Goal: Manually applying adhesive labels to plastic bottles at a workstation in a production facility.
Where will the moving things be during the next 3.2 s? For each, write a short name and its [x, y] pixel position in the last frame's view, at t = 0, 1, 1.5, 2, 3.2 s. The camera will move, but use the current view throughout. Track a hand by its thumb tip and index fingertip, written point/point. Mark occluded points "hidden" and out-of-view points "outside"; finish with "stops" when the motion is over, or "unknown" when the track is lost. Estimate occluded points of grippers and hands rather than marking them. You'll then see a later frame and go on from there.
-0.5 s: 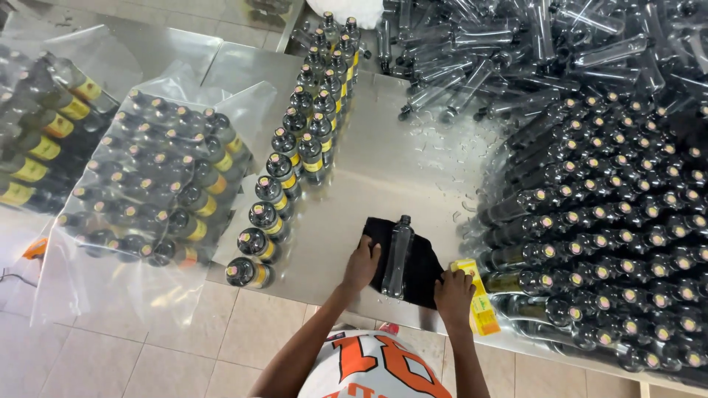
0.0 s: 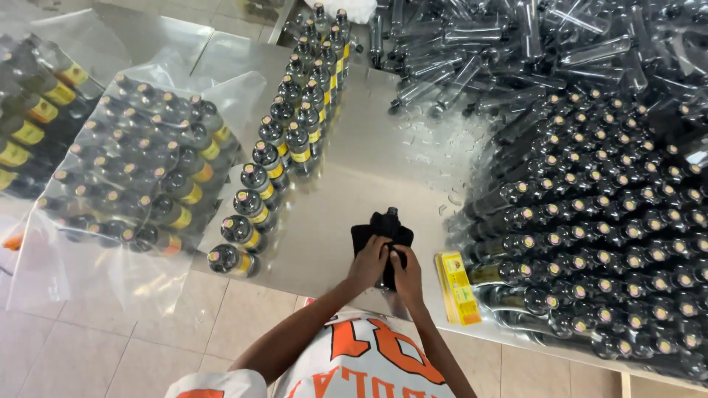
left hand: [387, 246]/[391, 243] [357, 247]/[348, 247] [412, 257]/[408, 259] [382, 243]/[385, 250] [421, 243]/[428, 224]
right hand: [394, 252]/[393, 246] [410, 277]/[411, 265] [388, 230]/[394, 211] [510, 284]/[516, 279] [441, 276]/[413, 251]

